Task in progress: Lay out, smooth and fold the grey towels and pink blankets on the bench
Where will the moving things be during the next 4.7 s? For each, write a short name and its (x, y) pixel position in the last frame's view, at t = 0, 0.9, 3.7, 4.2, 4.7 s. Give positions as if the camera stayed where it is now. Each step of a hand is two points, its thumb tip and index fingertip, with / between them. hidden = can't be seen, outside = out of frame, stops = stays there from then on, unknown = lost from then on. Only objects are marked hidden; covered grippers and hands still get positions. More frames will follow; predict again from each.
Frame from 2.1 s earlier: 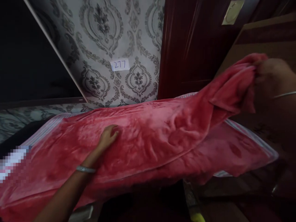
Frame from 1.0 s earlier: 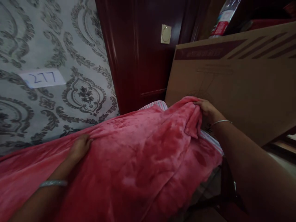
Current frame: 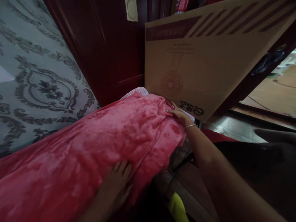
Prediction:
pink fleece blanket: (92, 151) (98, 147) (91, 156) (84, 158) (88, 163)
left hand: (127, 181)/(132, 168) (123, 180)/(130, 171) (105, 191)/(111, 186) (106, 191)/(112, 186) (113, 199)/(122, 189)
right hand: (167, 111)/(168, 102) (183, 108)/(181, 110) (184, 115)/(186, 115) (191, 101)/(191, 98) unknown

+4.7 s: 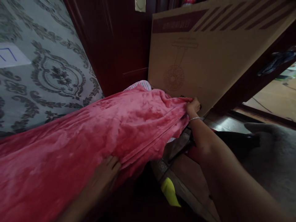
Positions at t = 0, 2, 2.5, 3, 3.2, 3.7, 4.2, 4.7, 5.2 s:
pink fleece blanket: (92, 141) (109, 129) (112, 123) (109, 127) (101, 132) (96, 137) (91, 155) (86, 164) (80, 165)
left hand: (113, 171)/(121, 165) (85, 110)/(85, 114) (92, 113)/(93, 116) (112, 124)/(113, 124) (128, 147)/(129, 144) (128, 151)/(130, 155) (110, 190)/(114, 177) (83, 203)/(88, 187) (83, 205)/(90, 188)

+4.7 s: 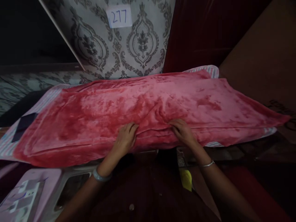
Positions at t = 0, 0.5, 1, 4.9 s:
pink fleece blanket: (141, 112) (137, 111) (130, 107) (151, 101)
right hand: (172, 126)/(167, 124) (184, 126)/(182, 114) (200, 121)/(197, 111) (200, 112)/(204, 107)

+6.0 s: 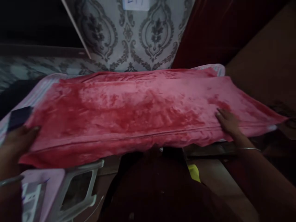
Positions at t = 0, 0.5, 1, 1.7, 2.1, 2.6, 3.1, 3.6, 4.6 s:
right hand: (215, 113)/(214, 108) (213, 112)/(213, 107) (245, 109)/(242, 103) (237, 103)/(243, 100) (230, 102)/(235, 100) (217, 90)/(220, 89) (205, 81)/(208, 78) (205, 76)/(207, 74) (214, 78)/(214, 76)

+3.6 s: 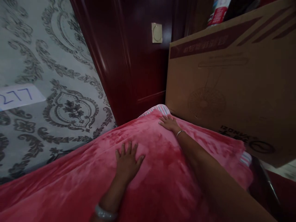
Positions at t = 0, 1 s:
right hand: (158, 123)/(159, 118) (167, 121)/(166, 117)

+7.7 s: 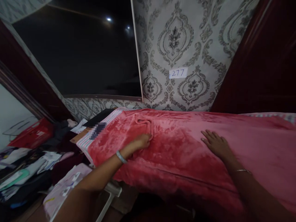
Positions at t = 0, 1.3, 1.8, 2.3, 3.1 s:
pink fleece blanket: (203, 148) (195, 143) (206, 147) (211, 148) (219, 151)
left hand: (147, 142)/(151, 139) (146, 159)/(153, 150) (153, 159)/(162, 150) (165, 164)/(173, 156) (173, 169)/(180, 162)

